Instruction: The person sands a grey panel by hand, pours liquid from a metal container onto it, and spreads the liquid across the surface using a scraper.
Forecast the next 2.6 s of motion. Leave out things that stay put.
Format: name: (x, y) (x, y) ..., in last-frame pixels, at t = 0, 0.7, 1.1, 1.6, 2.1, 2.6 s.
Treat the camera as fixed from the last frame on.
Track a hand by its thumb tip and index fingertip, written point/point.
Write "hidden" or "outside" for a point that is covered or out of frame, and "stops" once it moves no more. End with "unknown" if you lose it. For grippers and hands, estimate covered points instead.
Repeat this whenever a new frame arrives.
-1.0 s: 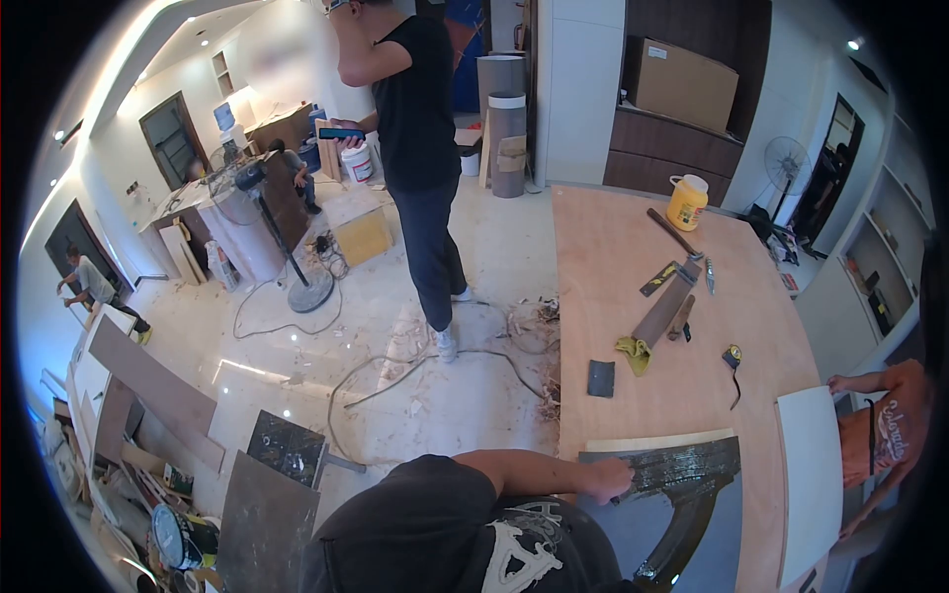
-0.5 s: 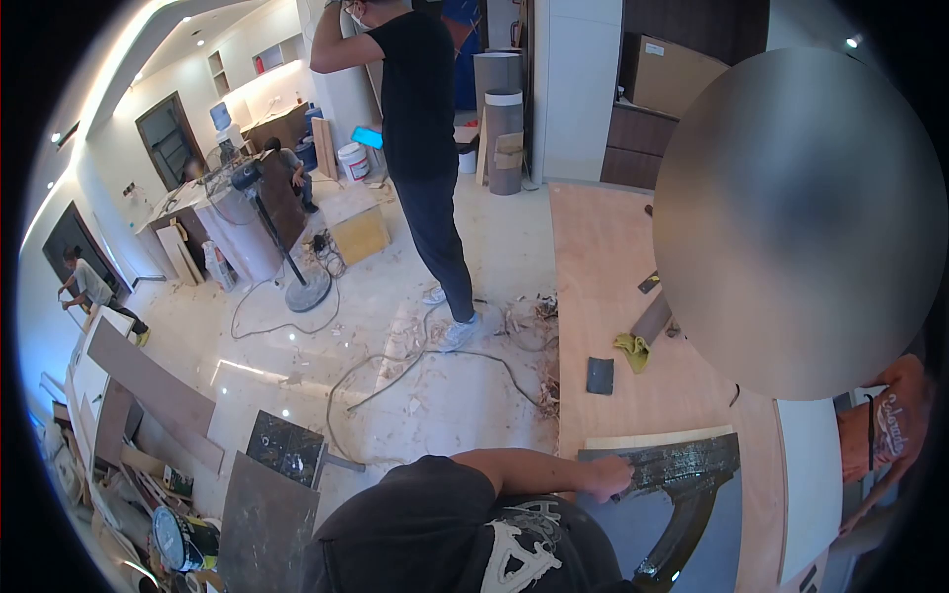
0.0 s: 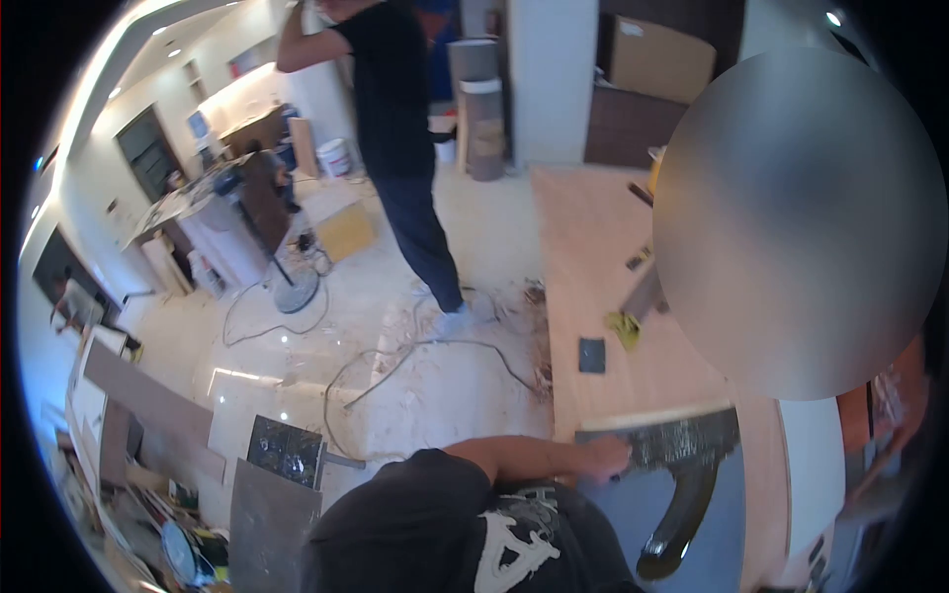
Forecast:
left hand: (601, 476)/(607, 467) (601, 459)/(602, 455) (617, 448)/(613, 439) stops

